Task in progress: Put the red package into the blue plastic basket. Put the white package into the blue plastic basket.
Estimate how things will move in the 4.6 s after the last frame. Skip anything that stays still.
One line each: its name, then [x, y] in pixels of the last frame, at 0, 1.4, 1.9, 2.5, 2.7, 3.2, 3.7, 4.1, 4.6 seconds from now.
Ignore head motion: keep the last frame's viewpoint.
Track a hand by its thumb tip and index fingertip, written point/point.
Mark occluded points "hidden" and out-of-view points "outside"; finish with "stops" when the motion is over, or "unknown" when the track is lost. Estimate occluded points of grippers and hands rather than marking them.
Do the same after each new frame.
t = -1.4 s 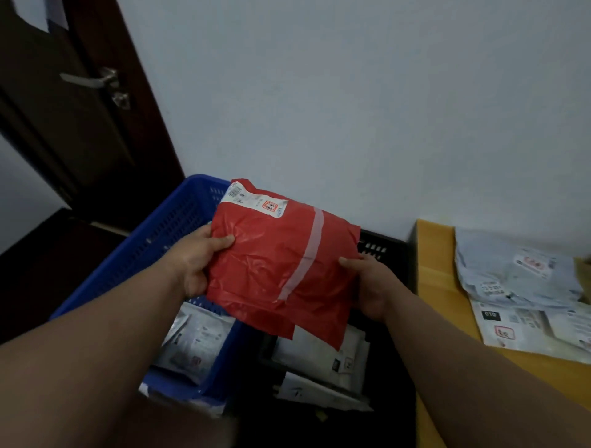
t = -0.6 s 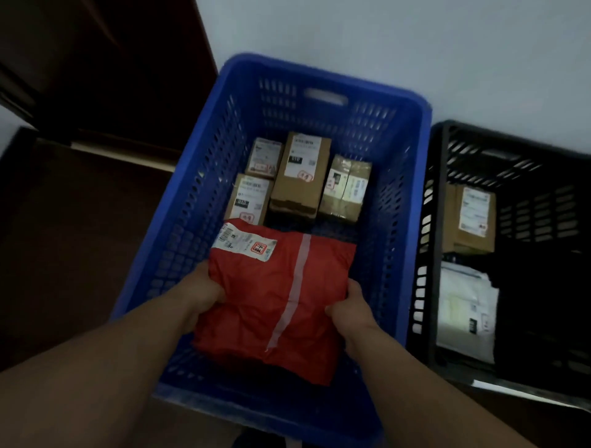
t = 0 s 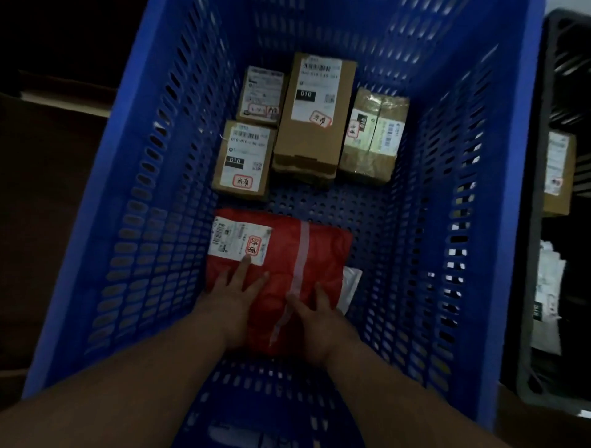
red plastic mailer: [279, 277] [334, 307] stops
left hand: [246, 338]/[266, 269] outside unknown
right hand: [295, 343]/[288, 290] outside unknown

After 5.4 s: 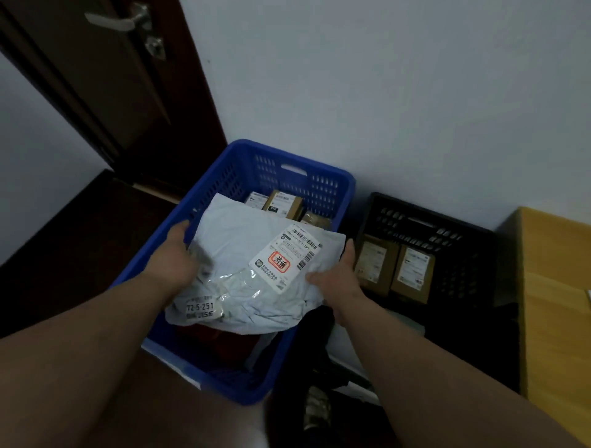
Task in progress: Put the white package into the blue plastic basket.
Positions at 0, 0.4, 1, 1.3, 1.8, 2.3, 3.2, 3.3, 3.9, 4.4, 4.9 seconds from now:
grey-white plastic mailer: [256, 268] [224, 277] [226, 307] stops
left hand: [202, 256]/[188, 221] [184, 268]/[196, 228] [196, 323]/[205, 311] [203, 315]/[208, 302] [256, 288]/[254, 267] [552, 427]/[529, 369] outside outside outside outside [552, 355]/[568, 353]
right hand: [305, 273]/[350, 239] [260, 284]/[277, 247] [238, 338]/[252, 316] [239, 326]/[252, 313] [276, 300]/[280, 290] outside outside outside outside outside outside

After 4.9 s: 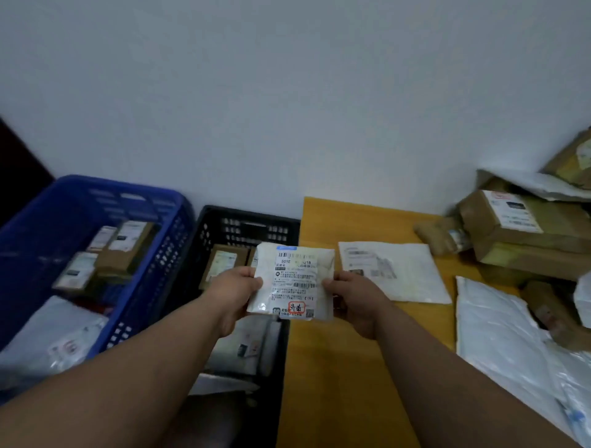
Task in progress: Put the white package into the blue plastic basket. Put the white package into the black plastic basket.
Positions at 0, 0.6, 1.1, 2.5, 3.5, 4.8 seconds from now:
small white packet with blue mark: [292, 282] [89, 296] [42, 314] hidden hidden hidden
flat white labelled mailer: [392, 272] [392, 272] [392, 272] [392, 272] [392, 272] [362, 257]
left hand: [258, 284]/[269, 279] [4, 330]/[15, 322] [6, 313]/[12, 309] [58, 320]/[69, 313] [320, 307]/[312, 303] [335, 247]/[339, 241]
right hand: [323, 283]/[316, 282] [124, 290]/[116, 288] [77, 305]/[74, 298] [74, 333]/[79, 328] [380, 363]/[378, 359] [409, 264]/[420, 255]

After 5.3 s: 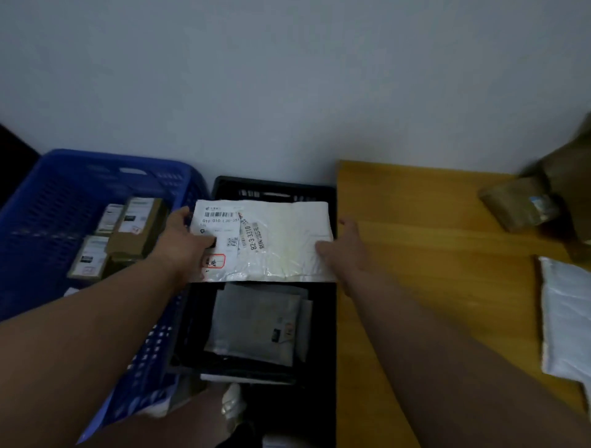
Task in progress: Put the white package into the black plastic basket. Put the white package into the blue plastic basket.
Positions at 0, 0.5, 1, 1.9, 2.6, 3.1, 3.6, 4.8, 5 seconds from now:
flat white labelled mailer: [265, 241] [256, 297] [256, 320] [261, 327] stops
white bubble mailer marked 010: [568, 319] [568, 319] [568, 319] [568, 319] [568, 319] [568, 319] [546, 325] [423, 291] [419, 290]
left hand: [213, 238]/[197, 211] [220, 307]/[218, 282] [228, 335]/[222, 332] [253, 295]/[243, 285] [403, 310]/[380, 295] [572, 362]/[535, 335] outside/[561, 340] [421, 322]/[429, 297] [397, 303]/[399, 284]
right hand: [319, 245]/[338, 217] [285, 302]/[293, 282] [271, 338]/[278, 324] [287, 282]/[284, 275] [504, 386]/[492, 364] outside outside [484, 331]/[474, 312] [481, 323]/[472, 305]

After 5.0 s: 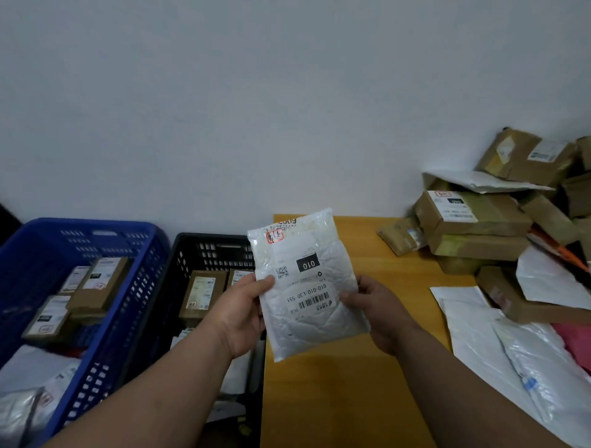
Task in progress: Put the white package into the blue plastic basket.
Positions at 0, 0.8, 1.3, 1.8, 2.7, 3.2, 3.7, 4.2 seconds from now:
white bubble mailer marked 010: [307, 284] [212, 317] [12, 359] [10, 343] [85, 410] [89, 401] [83, 407] [83, 407]
left hand: [275, 280]/[283, 274] [135, 330]/[139, 322] outside outside [7, 414]/[25, 393] [7, 419]/[25, 390] [14, 373]/[22, 346] [52, 373]/[67, 336]
right hand: [339, 296]/[335, 286] [225, 324]/[220, 312] [24, 352]/[31, 340] [30, 317]/[50, 294] [73, 377]/[98, 351] [27, 430]/[47, 428] [51, 342]/[63, 343] [114, 391]/[136, 376]

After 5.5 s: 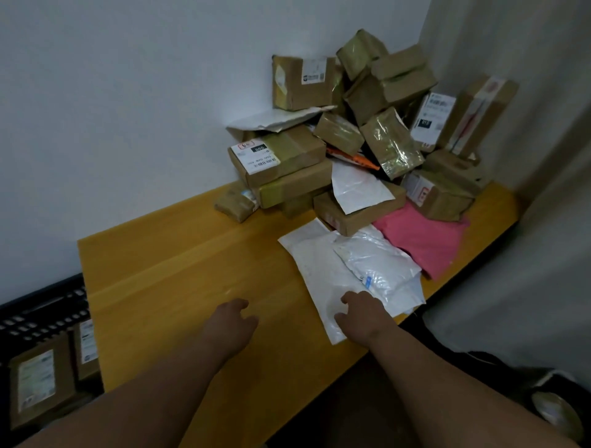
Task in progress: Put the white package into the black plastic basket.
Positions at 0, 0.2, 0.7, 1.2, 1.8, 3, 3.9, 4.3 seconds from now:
white bubble mailer marked 060: [379, 263] [379, 263] [377, 262] [301, 255] [239, 273] [144, 302] outside outside
left hand: [255, 311]/[245, 297] [259, 296]/[249, 286] [276, 311]/[264, 306] [264, 279]/[258, 291] [185, 303]/[179, 287] [97, 293]/[108, 294] outside outside
right hand: [333, 311]/[341, 294] [320, 308]/[332, 281] [332, 309]/[328, 289] [304, 256]/[296, 249] [299, 228]/[287, 238] [161, 237]/[148, 210] [37, 406]/[25, 398] [76, 440]/[89, 428]

